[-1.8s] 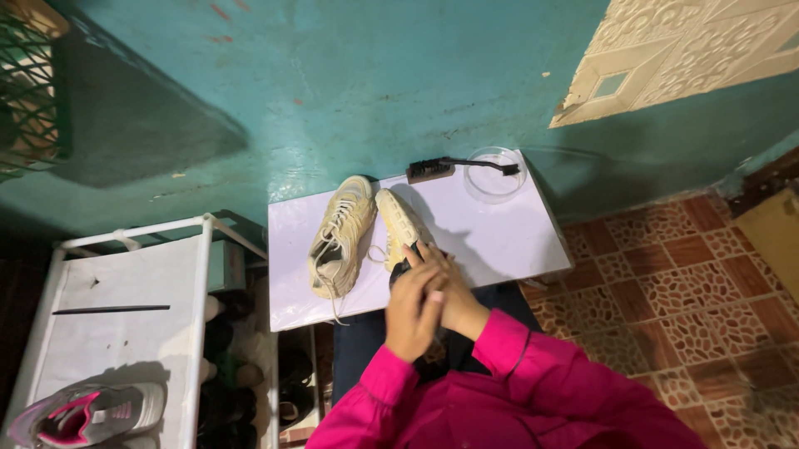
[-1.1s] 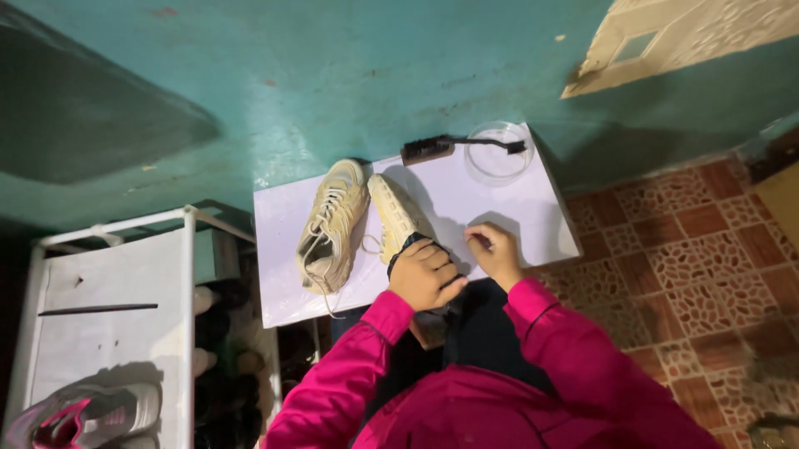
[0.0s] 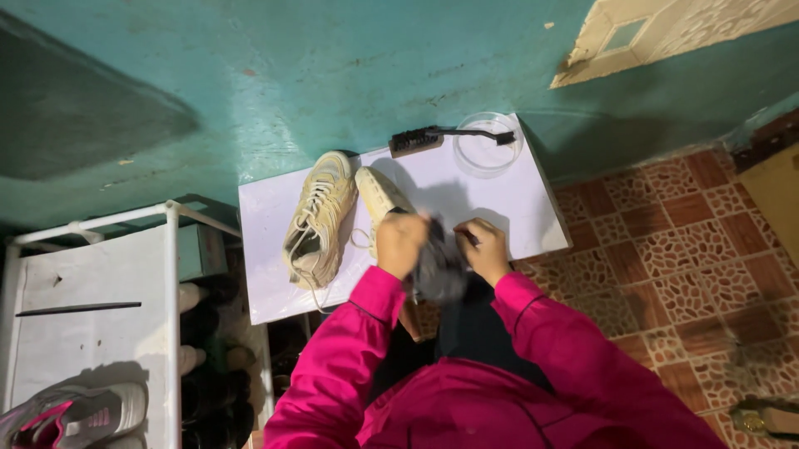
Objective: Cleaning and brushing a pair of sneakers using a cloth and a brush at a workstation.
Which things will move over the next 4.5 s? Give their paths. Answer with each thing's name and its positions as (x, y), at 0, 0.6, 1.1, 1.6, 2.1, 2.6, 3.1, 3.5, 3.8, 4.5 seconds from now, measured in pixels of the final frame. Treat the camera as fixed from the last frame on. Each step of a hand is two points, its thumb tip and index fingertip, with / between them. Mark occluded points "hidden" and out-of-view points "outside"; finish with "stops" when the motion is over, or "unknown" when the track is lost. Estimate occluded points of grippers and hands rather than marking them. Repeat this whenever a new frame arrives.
dark patterned cloth: (436, 259) (460, 283) (450, 277) (368, 183) (421, 222) (411, 191) (397, 172) (429, 219) (471, 342) (445, 249)
left hand: (423, 220)/(425, 232) (448, 242)/(438, 262) (452, 260)/(436, 270) (328, 179)/(343, 194) (412, 189)/(402, 201) (393, 170)/(392, 176) (359, 146)/(365, 164) (383, 180)/(382, 209) (456, 296)/(445, 296) (422, 323)/(418, 322)
right hand: (459, 232)/(454, 230) (453, 232)/(453, 230) (455, 236)/(453, 234) (455, 235)/(450, 234) (459, 237)/(459, 240) (457, 235)/(451, 235) (458, 236)/(452, 235) (446, 239)/(442, 233) (454, 303)/(436, 240) (468, 253)/(450, 233)

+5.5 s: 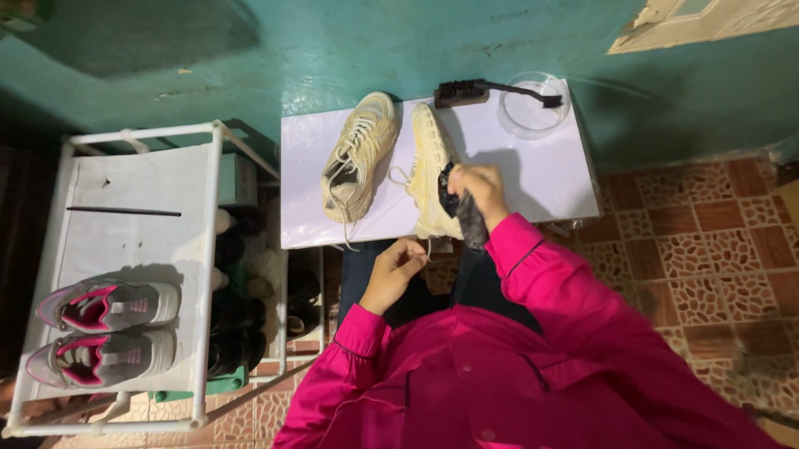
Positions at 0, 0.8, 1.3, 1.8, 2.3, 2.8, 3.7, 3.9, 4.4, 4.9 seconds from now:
dark patterned cloth: (464, 210) (478, 221) (508, 193) (443, 252) (506, 179) (456, 180) (463, 190) (484, 202) (433, 180) (453, 223)
left hand: (425, 257)/(424, 254) (432, 227)/(416, 191) (467, 228)/(482, 217) (402, 247)/(403, 239) (413, 252)/(415, 242) (424, 259)/(424, 249) (444, 236)/(445, 206) (442, 236)/(436, 206) (423, 200)/(410, 178) (439, 203)/(417, 159)
right hand: (455, 174)/(460, 197) (466, 187)/(463, 178) (542, 150)/(526, 144) (423, 216)/(441, 218) (546, 122)/(526, 120) (439, 205)/(442, 145) (465, 185)/(469, 164) (483, 171)/(488, 159) (424, 228)/(421, 223) (478, 192)/(478, 188)

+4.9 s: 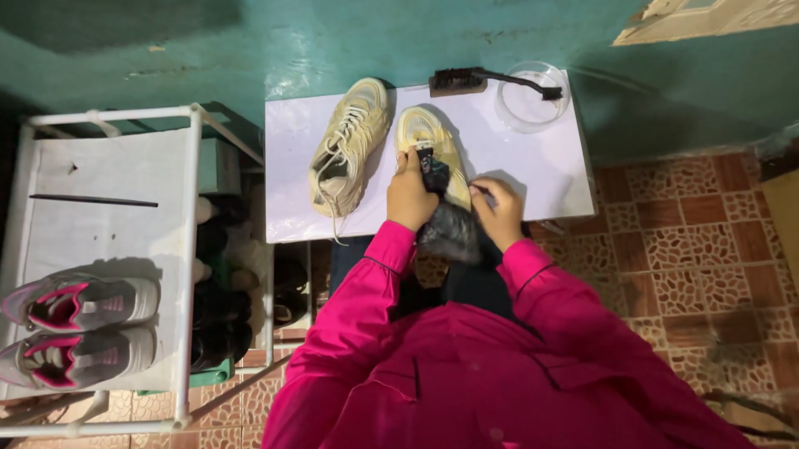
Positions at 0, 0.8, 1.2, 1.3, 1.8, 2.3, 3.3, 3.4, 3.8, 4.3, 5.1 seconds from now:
cream lace-up sneaker: (432, 156) (455, 171) (446, 155) (439, 148) (440, 134) (441, 137) (443, 129) (442, 130) (443, 139) (438, 130) (440, 124)
dark patterned cloth: (444, 217) (428, 212) (437, 208) (438, 203) (438, 193) (366, 212) (432, 157) (421, 178) (403, 234) (435, 174) (447, 181)
left hand: (431, 196)/(409, 149) (416, 182)/(414, 169) (419, 180)/(413, 161) (416, 175)/(409, 159) (416, 171)/(414, 155) (370, 195)/(356, 162) (446, 164)/(434, 128) (436, 186)/(423, 149) (401, 216)/(403, 200) (422, 189)/(428, 174) (445, 208)/(449, 183)
right hand: (471, 186)/(472, 182) (483, 190)/(481, 185) (449, 232)/(470, 172) (454, 232)/(466, 172) (441, 234)/(466, 165) (442, 217)/(467, 163) (442, 213)/(468, 167) (442, 213)/(467, 168) (442, 213)/(466, 168) (442, 213)/(466, 167) (446, 214)/(467, 178)

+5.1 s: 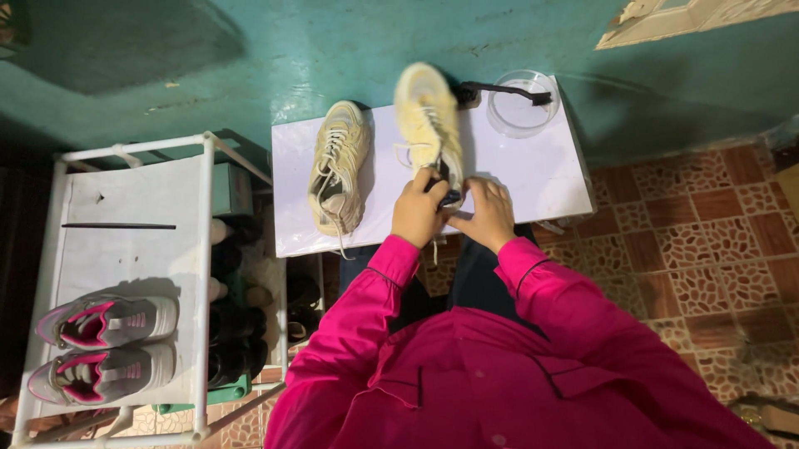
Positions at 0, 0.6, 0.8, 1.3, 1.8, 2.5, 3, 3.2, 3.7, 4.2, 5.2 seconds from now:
cream lace-up sneaker: (431, 132) (439, 136) (438, 137) (444, 150) (435, 129) (445, 146) (443, 145) (449, 149) (444, 151) (446, 144) (433, 124)
dark patterned cloth: (444, 187) (450, 186) (450, 186) (444, 122) (472, 175) (419, 97) (438, 68) (414, 81) (443, 114) (409, 83) (470, 207)
left hand: (444, 213)/(446, 188) (454, 208)/(451, 186) (454, 206)/(453, 184) (441, 138)/(440, 115) (468, 181)/(458, 178) (421, 108)/(423, 100) (433, 73)/(431, 59) (445, 91)/(439, 80) (453, 121)/(454, 114) (423, 84)/(417, 73) (495, 146)/(487, 148)
right hand: (447, 219)/(465, 184) (452, 219)/(471, 174) (450, 220)/(473, 166) (443, 220)/(473, 169) (448, 219)/(471, 184) (437, 219)/(471, 170) (439, 219)/(472, 169) (439, 217)/(472, 169) (438, 219)/(472, 170) (438, 216)/(473, 168) (456, 212)/(465, 189)

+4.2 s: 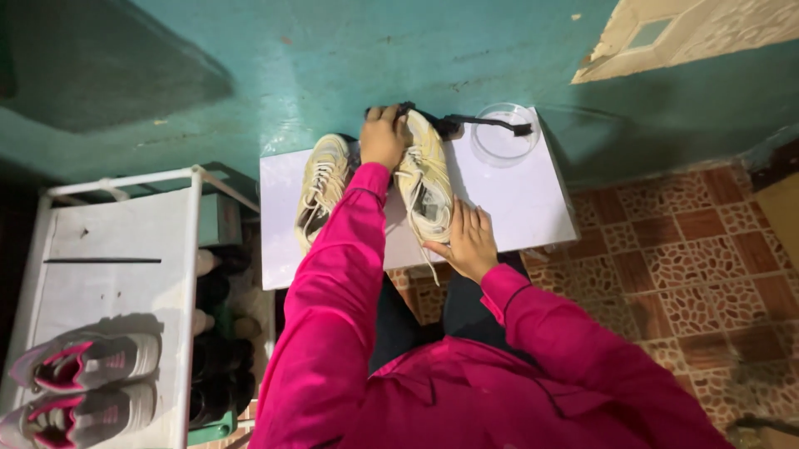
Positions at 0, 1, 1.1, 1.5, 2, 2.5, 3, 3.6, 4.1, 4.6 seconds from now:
cream lace-up sneaker: (424, 177) (414, 153) (413, 152) (414, 156) (414, 156) (411, 152) (413, 167) (415, 178) stops
dark patterned cloth: (390, 116) (453, 239) (452, 239) (463, 230) (461, 234) (456, 227) (421, 245) (420, 314) (358, 286) (343, 229)
left hand: (403, 116)/(397, 105) (475, 176)/(467, 177) (467, 167)/(464, 169) (472, 164)/(466, 171) (477, 184)/(474, 191) (468, 181)/(480, 178) (405, 214)/(401, 198) (420, 276)/(424, 265) (357, 233)/(354, 206) (401, 237)/(397, 214)
right hand: (422, 246)/(454, 197) (441, 238)/(450, 215) (446, 236)/(451, 218) (441, 240)/(450, 216) (464, 235)/(458, 225) (441, 237)/(443, 222) (438, 241)/(452, 202) (429, 255)/(446, 196) (482, 302)/(476, 275) (504, 283)/(508, 259)

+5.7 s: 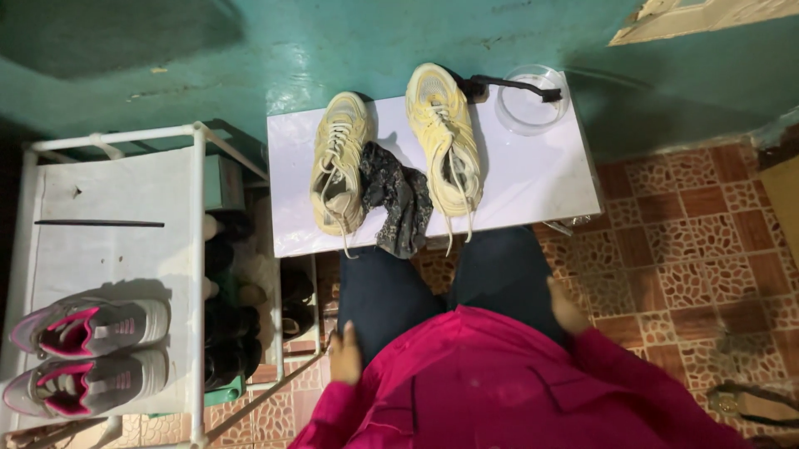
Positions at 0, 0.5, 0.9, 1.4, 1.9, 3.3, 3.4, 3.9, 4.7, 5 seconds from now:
cream lace-up sneaker: (444, 140) (444, 140) (444, 140) (444, 140) (441, 139) (467, 230) (468, 225) (469, 224) (468, 218) (466, 218)
left hand: (348, 323)/(333, 332) (414, 280)/(395, 262) (447, 299)/(432, 275) (430, 264)/(440, 263) (435, 168)/(424, 149) (449, 159)/(469, 137) (464, 140)/(491, 127) (488, 123)/(482, 99) (488, 131)/(476, 107) (475, 155)/(489, 132)
right hand: (552, 275)/(550, 294) (461, 261)/(472, 237) (443, 285)/(446, 266) (457, 265)/(452, 263) (445, 172)/(453, 168) (594, 122)/(510, 119) (542, 133)/(514, 105) (530, 117)/(575, 33) (500, 132)/(487, 118) (489, 139)/(486, 154)

